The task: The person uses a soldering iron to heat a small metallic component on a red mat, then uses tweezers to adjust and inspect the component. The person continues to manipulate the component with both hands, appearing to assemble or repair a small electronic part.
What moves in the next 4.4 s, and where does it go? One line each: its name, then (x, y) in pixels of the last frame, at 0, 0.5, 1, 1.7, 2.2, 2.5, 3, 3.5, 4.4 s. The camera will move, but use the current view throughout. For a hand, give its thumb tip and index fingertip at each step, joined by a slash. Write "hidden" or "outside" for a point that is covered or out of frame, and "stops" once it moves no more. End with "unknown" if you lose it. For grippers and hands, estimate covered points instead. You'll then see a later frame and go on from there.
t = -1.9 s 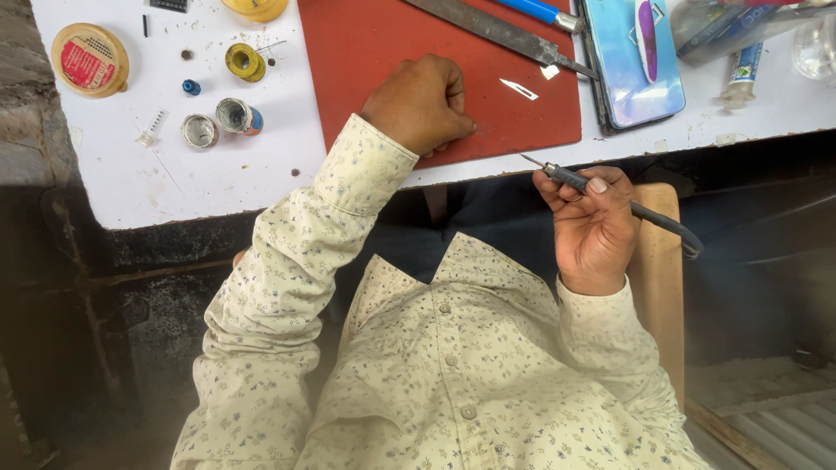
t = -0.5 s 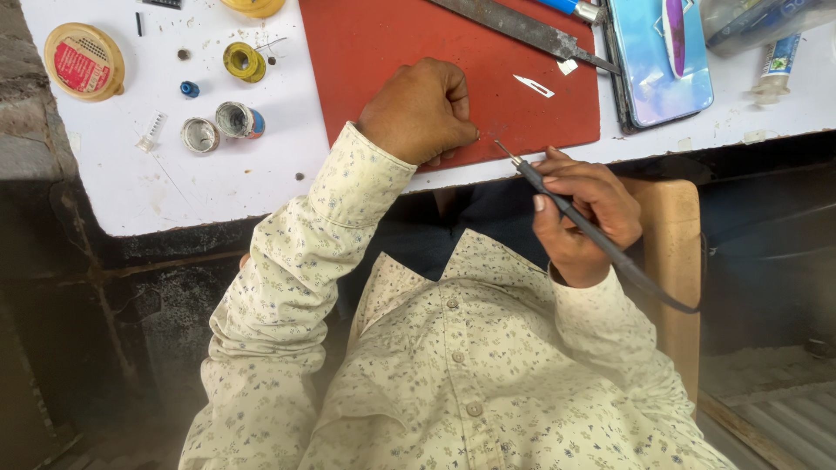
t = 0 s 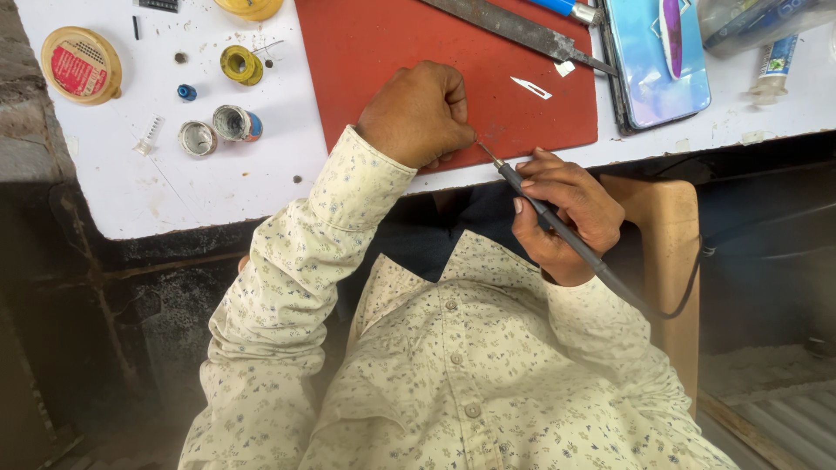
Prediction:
soldering iron: (555, 225) (556, 223) (557, 222) (560, 221) (580, 220) (588, 220) (590, 229) (557, 213) (596, 223)
left hand: (461, 133)/(452, 130) (460, 133)/(452, 128) (461, 132)/(453, 127) (462, 132)/(454, 128) (459, 132)/(451, 127) (457, 133)/(445, 125) (450, 134)/(435, 125) (454, 134)/(442, 127) (455, 133)/(444, 126)
right hand: (516, 195)/(528, 182) (514, 194)/(529, 180) (516, 194)/(530, 180) (520, 191)/(533, 178) (545, 192)/(558, 182) (555, 198)/(570, 187) (561, 204)/(570, 195) (514, 191)/(525, 176) (560, 199)/(571, 188)

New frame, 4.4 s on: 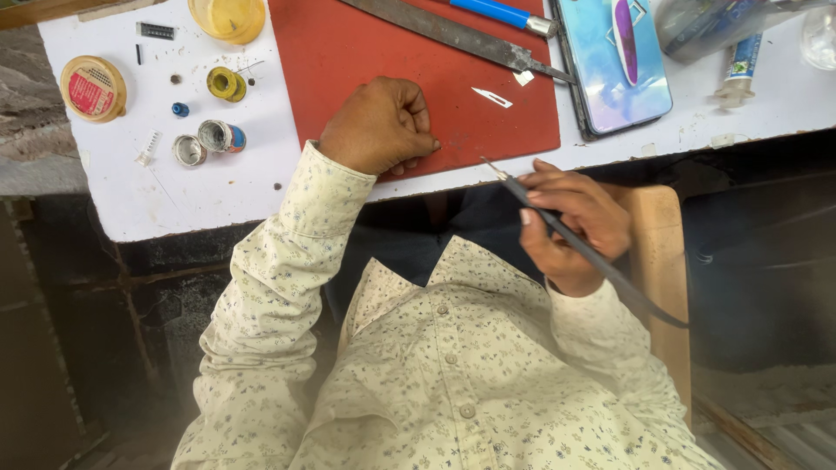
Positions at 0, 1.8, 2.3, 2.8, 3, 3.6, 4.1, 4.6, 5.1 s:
small copper-coloured flex component: (436, 144) hidden hidden (351, 110) stops
left hand: (430, 143)/(418, 136) (372, 115)/(372, 112) (411, 130)/(407, 126) (418, 138)/(419, 131) (405, 140)/(412, 130) (408, 161)/(417, 155) (401, 157)/(410, 148) (436, 129)/(436, 120) (438, 124)/(435, 117)
right hand: (524, 205)/(534, 194) outside unknown

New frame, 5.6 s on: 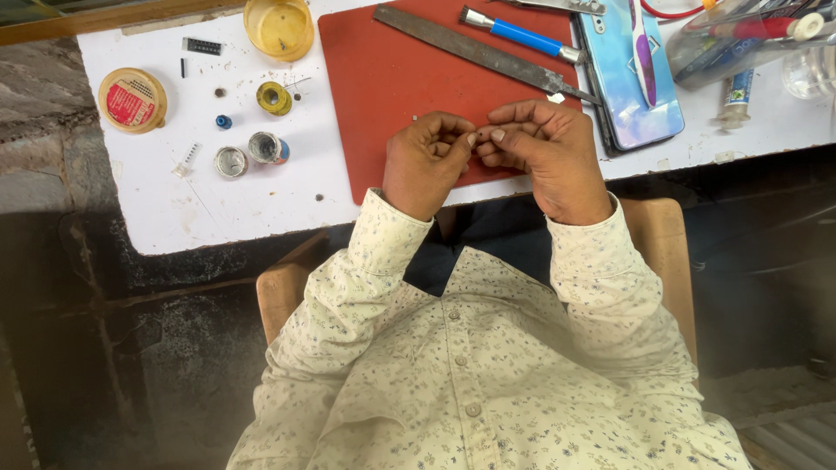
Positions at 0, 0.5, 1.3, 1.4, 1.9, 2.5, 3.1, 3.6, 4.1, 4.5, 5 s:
small copper-coloured flex component: (411, 115) (411, 115) (411, 115) (427, 130) (437, 133) (453, 164) stops
left hand: (472, 136)/(472, 131) (473, 144)/(475, 136) (410, 135)/(405, 117) (423, 131)/(420, 118) (432, 139)/(430, 135) (447, 172)/(447, 168) (437, 173)/(441, 170) (421, 173)/(432, 169) (410, 150)/(402, 139) (420, 159)/(407, 154) (431, 162)/(419, 161)
right hand: (500, 130)/(495, 116) (505, 129)/(500, 116) (499, 141)/(504, 122) (495, 139)/(503, 116) (479, 130)/(481, 97) (515, 150)/(508, 125) (563, 161)/(571, 142) (595, 437)/(623, 456) (681, 307)/(718, 295) (701, 161)/(720, 169) (577, 35)/(577, 23)

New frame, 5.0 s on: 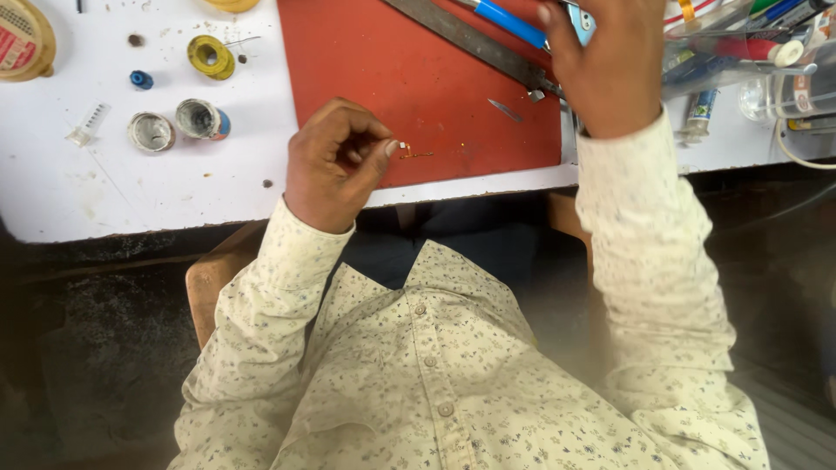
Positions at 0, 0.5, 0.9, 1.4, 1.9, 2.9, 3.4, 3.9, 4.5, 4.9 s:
curved metal tweezers: hidden hidden (583, 80) (566, 21) (538, 136) (419, 136) (389, 145) (522, 162) (512, 167) (508, 169)
left hand: (392, 144)/(378, 142) (398, 147)/(387, 144) (394, 141)/(383, 141) (401, 144)/(393, 141) (398, 145)/(392, 140) (281, 111)/(184, 51) (294, 127)/(206, 80) (391, 163)/(380, 152) (412, 153)/(396, 158) (409, 159)/(398, 162)

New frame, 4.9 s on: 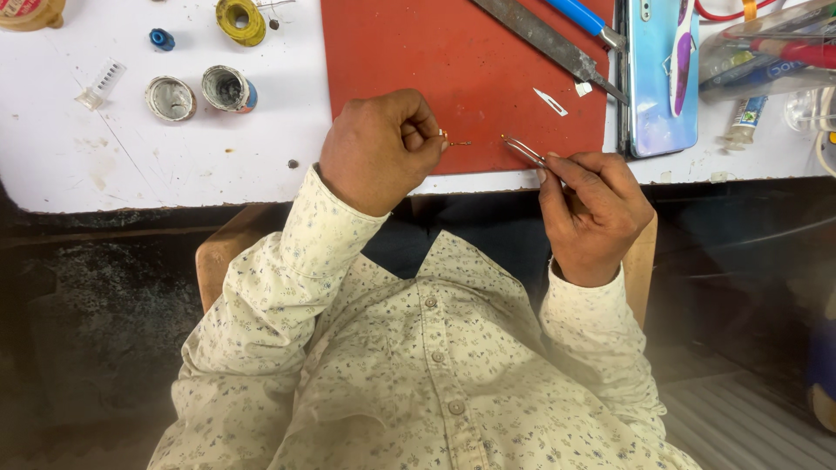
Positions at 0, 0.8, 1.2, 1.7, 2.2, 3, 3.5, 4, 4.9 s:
small copper-coloured flex component: (453, 141) (452, 141) (453, 141) (453, 141) (477, 137) (494, 133) (488, 129) (451, 142) (465, 145)
curved metal tweezers: (539, 161) (503, 81) (520, 79) stops
scalpel blade: (551, 102) (553, 103) (554, 104) (550, 108) (520, 147) (515, 145) (516, 145) (497, 152) (516, 149)
left hand: (437, 143)/(426, 146) (441, 143)/(427, 147) (436, 140)/(426, 144) (438, 142)/(427, 145) (468, 132)/(454, 127) (482, 123)/(470, 106) (474, 122)/(463, 119) (433, 138)/(417, 136) (444, 135)/(445, 137)
right hand: (550, 169)/(555, 154) (519, 85)/(529, 75) (557, 118)/(572, 112) (565, 118)/(571, 123) (537, 153)/(530, 143) (535, 150)/(524, 138) (537, 151)/(526, 137) (519, 153)/(510, 141) (538, 149)/(528, 136)

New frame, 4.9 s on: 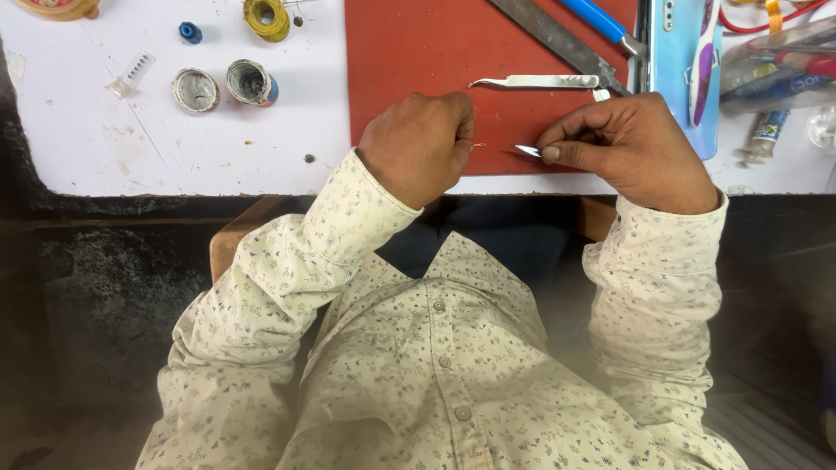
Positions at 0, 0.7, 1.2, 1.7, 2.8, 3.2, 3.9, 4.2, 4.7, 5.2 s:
scalpel blade: (529, 150) (503, 146) (525, 152) (515, 152) (500, 152) (500, 151) (499, 150) (500, 150) (543, 147) (551, 170)
right hand: (551, 151)/(541, 138) (527, 148)/(517, 137) (549, 155)/(539, 142) (539, 153)/(530, 141) (523, 151)/(512, 141) (523, 151)/(511, 140) (524, 151)/(511, 140) (526, 150)/(511, 139) (562, 157)/(557, 132) (557, 184)/(561, 160)

